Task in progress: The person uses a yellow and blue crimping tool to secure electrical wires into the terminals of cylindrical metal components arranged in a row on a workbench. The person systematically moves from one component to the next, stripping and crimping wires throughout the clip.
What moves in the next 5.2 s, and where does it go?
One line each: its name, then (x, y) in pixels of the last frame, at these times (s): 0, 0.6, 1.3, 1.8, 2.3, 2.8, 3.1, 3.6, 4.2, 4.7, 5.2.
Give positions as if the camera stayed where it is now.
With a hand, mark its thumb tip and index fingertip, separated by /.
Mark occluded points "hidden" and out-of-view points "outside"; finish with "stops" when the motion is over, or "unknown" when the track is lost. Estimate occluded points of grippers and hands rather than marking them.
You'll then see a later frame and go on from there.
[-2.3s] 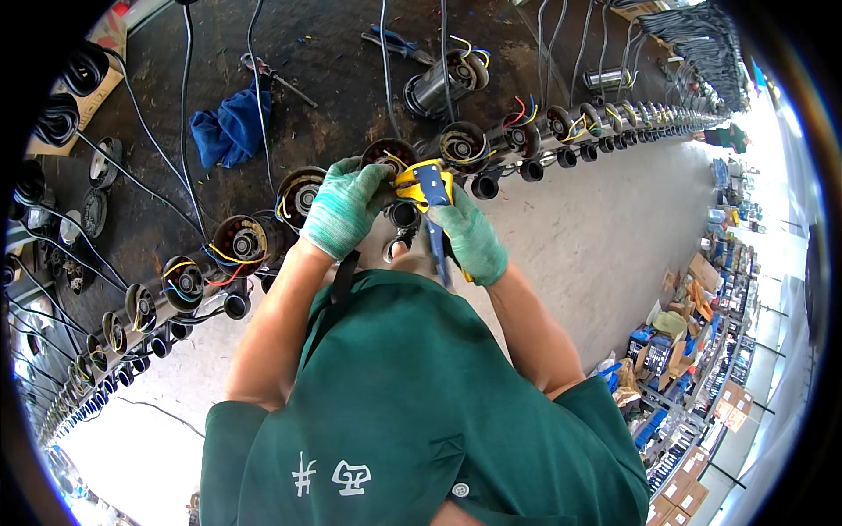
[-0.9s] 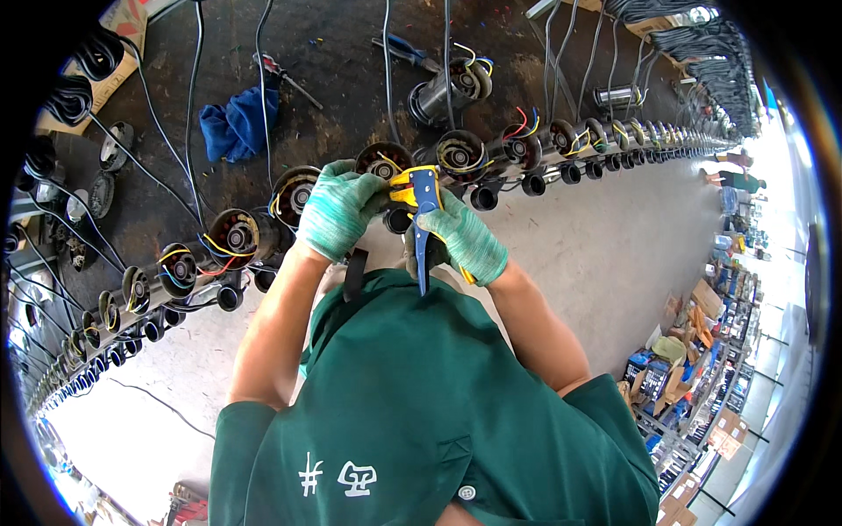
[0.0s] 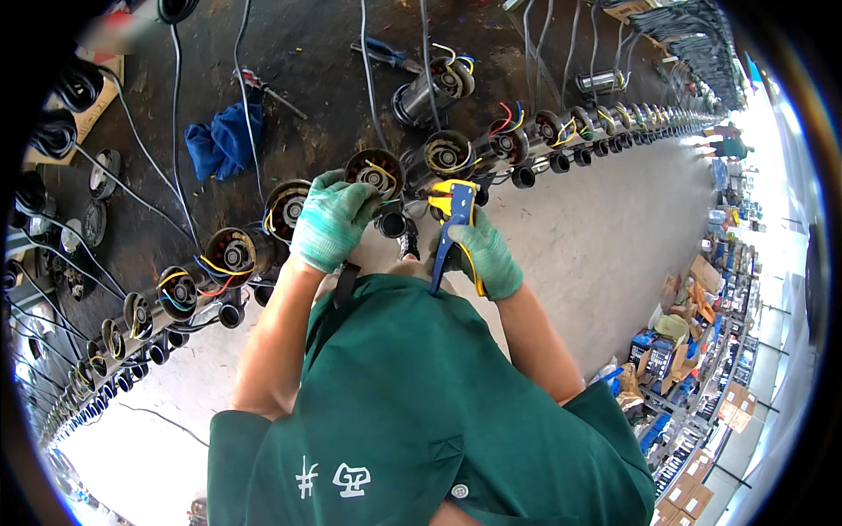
yellow and blue wire stripper: (459, 208) (517, 192) (499, 145) (452, 126) (449, 126) (457, 93) (462, 101) (465, 112) (446, 94) (465, 125) (461, 125)
yellow, white and blue motor wires: (451, 164) (454, 161) (398, 135) (397, 134) (399, 136) (395, 130) (403, 129) (420, 138) (431, 137) (426, 138) (424, 137)
left hand: (374, 204)/(371, 193) (444, 178)/(446, 159) (402, 152)/(393, 149) (394, 148)/(386, 141) (399, 148)/(393, 145) (397, 146)/(392, 142) (407, 141)/(398, 121) (422, 155)/(415, 145) (415, 156)/(411, 145) (413, 153)/(409, 141) (409, 153)/(408, 138)
right hand: (451, 228)/(441, 198) (512, 210)/(503, 188) (502, 168)/(484, 145) (465, 147)/(433, 128) (465, 144)/(436, 140) (470, 110)/(432, 96) (465, 130)/(439, 104) (472, 141)/(444, 111) (441, 126)/(430, 86) (482, 150)/(447, 139) (474, 143)/(440, 133)

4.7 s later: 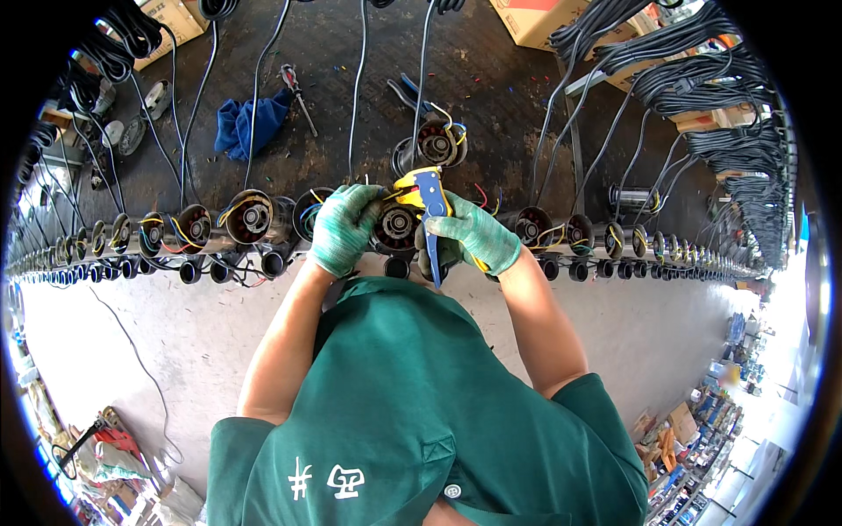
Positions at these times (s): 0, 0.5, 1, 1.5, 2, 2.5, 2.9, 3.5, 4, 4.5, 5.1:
yellow and blue wire stripper: (429, 196) (424, 194) (424, 168) (418, 187) (411, 193) (434, 151) (523, 199) (531, 188) (490, 132) (480, 126) (499, 126)
yellow, white and blue motor wires: (391, 196) (390, 194) (381, 185) (385, 190) (385, 197) (384, 185) (405, 228) stops
left hand: (377, 206)/(379, 193) (374, 204)/(380, 190) (372, 200)/(373, 187) (375, 204)/(378, 192) (379, 210)/(378, 199) (376, 199)/(374, 190) (393, 170)/(394, 145) (453, 122)/(441, 112) (434, 127)/(436, 117) (437, 131)/(436, 120) (430, 127)/(431, 117)
right hand: (431, 226)/(410, 203) (424, 216)/(404, 196) (419, 196)/(406, 159) (417, 215)/(396, 183) (414, 216)/(394, 185) (429, 172)/(412, 147) (506, 211)/(508, 190) (521, 204)/(514, 180) (487, 145)/(474, 122) (478, 139)/(462, 125) (493, 139)/(478, 119)

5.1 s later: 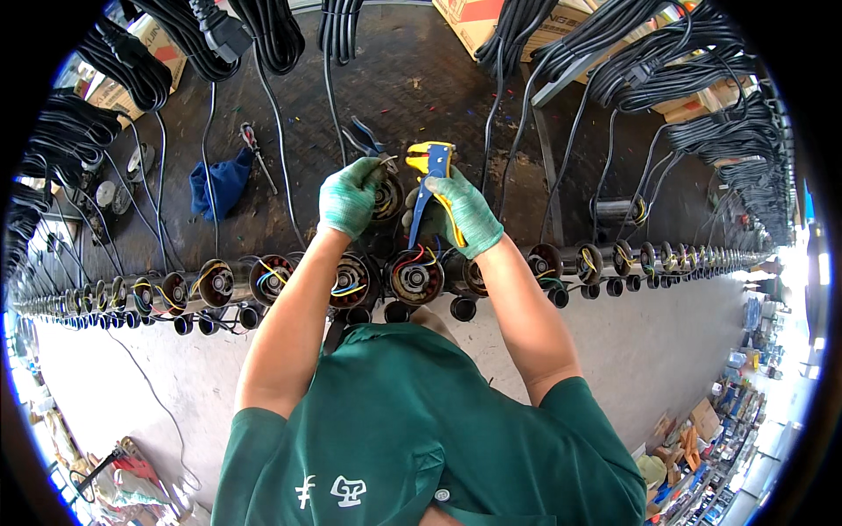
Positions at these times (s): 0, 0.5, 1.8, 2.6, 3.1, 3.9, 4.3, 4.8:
yellow and blue wire stripper: (437, 166) (422, 158) (449, 152) (399, 157) (427, 141) (417, 168) (426, 162) (428, 167)
right hand: (429, 182)/(417, 161) (416, 180)/(406, 155) (427, 177)/(440, 135) (396, 188)/(404, 136) (411, 161)/(422, 124) (408, 182)/(403, 158) (415, 170)/(414, 150) (399, 188)/(419, 157)

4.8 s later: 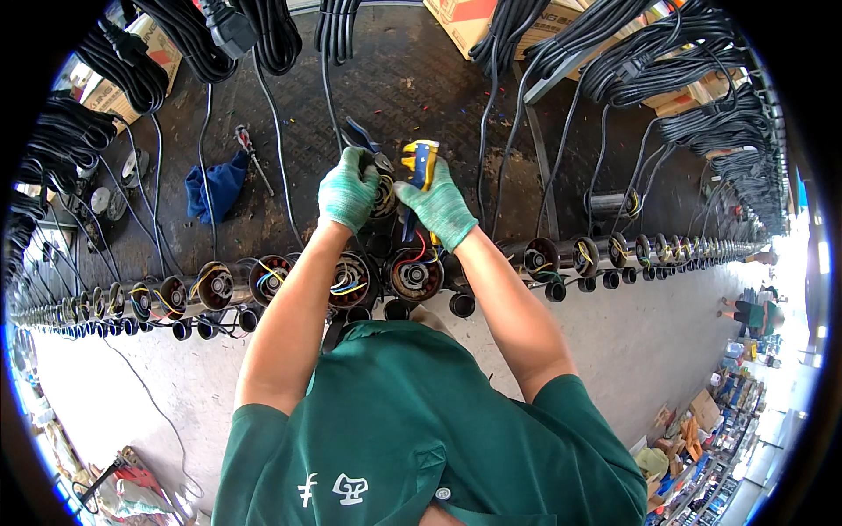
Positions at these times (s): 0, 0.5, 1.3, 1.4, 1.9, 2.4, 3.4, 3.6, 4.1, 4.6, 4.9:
yellow and blue wire stripper: (422, 164) (402, 161) (434, 170) (427, 174) (420, 169) (460, 158) (529, 226) (520, 230) (502, 245) (439, 249) (435, 250)
yellow, white and blue motor wires: (372, 158) (378, 160) (393, 162) (394, 164) (391, 163) (388, 160) (381, 179) stops
left hand: (371, 167)/(364, 156) (375, 175)/(374, 162) (386, 173)/(379, 169) (386, 174)/(379, 169) (385, 174)/(380, 169) (382, 171)/(377, 165) (362, 268)/(360, 253) (404, 261)/(396, 249) (398, 240)/(399, 235) (394, 253)/(397, 242) (397, 254)/(399, 243)
right hand: (395, 186)/(413, 154) (379, 186)/(387, 149) (424, 183)/(420, 161) (421, 187)/(412, 167) (413, 185)/(405, 164) (439, 174)/(447, 155) (514, 254)/(512, 217) (508, 263)/(504, 221) (491, 280)/(487, 235) (437, 279)/(424, 244) (434, 276)/(424, 246)

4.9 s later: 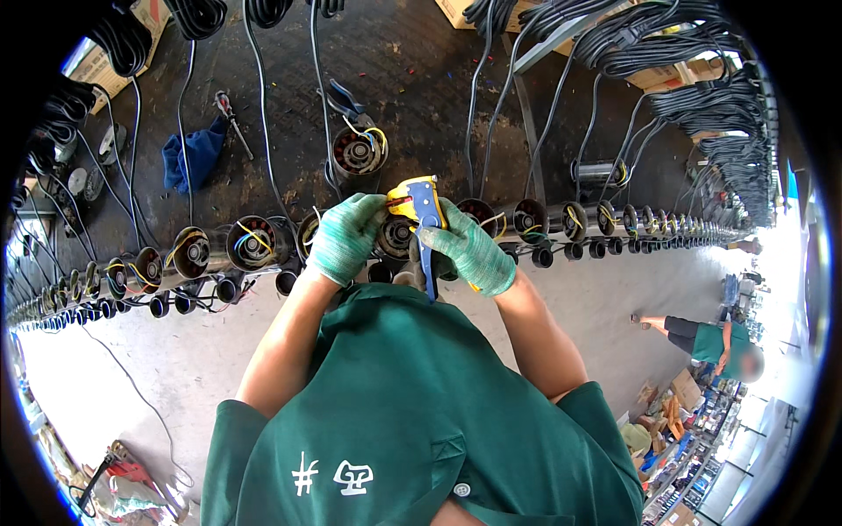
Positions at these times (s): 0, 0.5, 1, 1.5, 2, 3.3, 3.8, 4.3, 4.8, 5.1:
yellow and blue wire stripper: (422, 206) (419, 190) (493, 186) (487, 207) (451, 193) (466, 172) (491, 186) (474, 194) (459, 208) (455, 208)
red, yellow and blue motor wires: (392, 201) (387, 190) (409, 203) (413, 201) (400, 193) (412, 186) (420, 194) (424, 199) stops
left hand: (382, 213)/(384, 202) (383, 204)/(384, 196) (413, 219)/(402, 205) (417, 204)/(415, 195) (387, 202)/(391, 193) (403, 198)/(400, 189) (424, 214)/(408, 198) (409, 210)/(414, 196) (405, 220)/(415, 199) (405, 221)/(415, 198)
right hand: (421, 233)/(410, 204) (418, 215)/(409, 187) (479, 204)/(480, 178) (469, 229)/(472, 200) (450, 226)/(436, 184) (461, 199)/(447, 169) (484, 205)/(474, 178) (471, 218)/(457, 184) (460, 236)/(444, 197) (454, 233)/(438, 200)

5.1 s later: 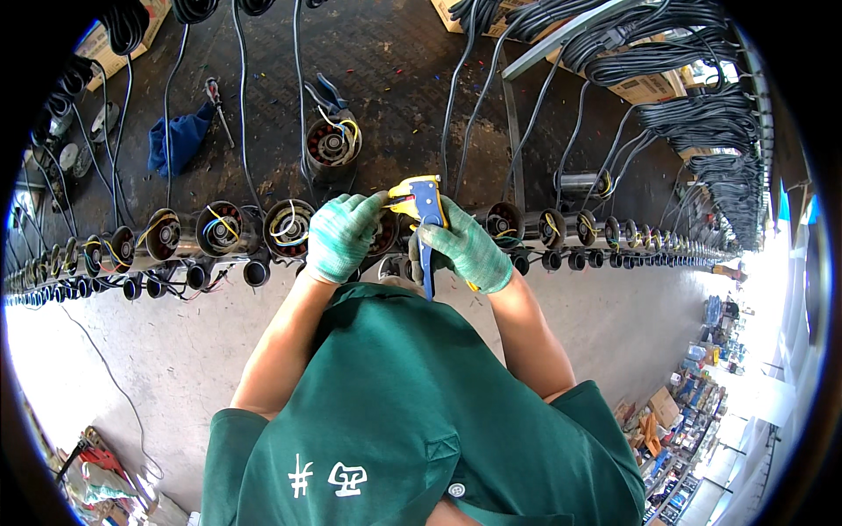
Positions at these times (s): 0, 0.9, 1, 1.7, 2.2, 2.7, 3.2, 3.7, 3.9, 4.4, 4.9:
yellow and blue wire stripper: (425, 205) (453, 175) (477, 173) (547, 221) (505, 244) (500, 255) (524, 253) (496, 229) (516, 228) (524, 253) (498, 245)
red, yellow and blue motor wires: (393, 200) (387, 181) (386, 179) (383, 196) stops
yellow motor wires: hidden hidden hidden (447, 227) (464, 231) (466, 246) (460, 235) (466, 248) (477, 244) (464, 231) (463, 239)
left hand: (375, 217)/(386, 193) (372, 200)/(377, 182) (371, 200)/(374, 181) (439, 225)/(437, 215) (456, 240)/(456, 229) (460, 253)/(459, 241) (451, 245)/(451, 234) (454, 256)/(458, 246) (458, 248)/(462, 239) (452, 245)/(455, 233) (454, 246)/(457, 233)
right hand: (422, 230)/(409, 196) (444, 199)/(435, 164) (469, 191)/(459, 159) (538, 236)/(530, 208) (508, 266)/(486, 237) (505, 275)/(484, 258) (529, 274)/(507, 243) (477, 247)/(498, 210) (496, 242)/(515, 205) (519, 272)/(508, 238) (508, 266)/(481, 239)

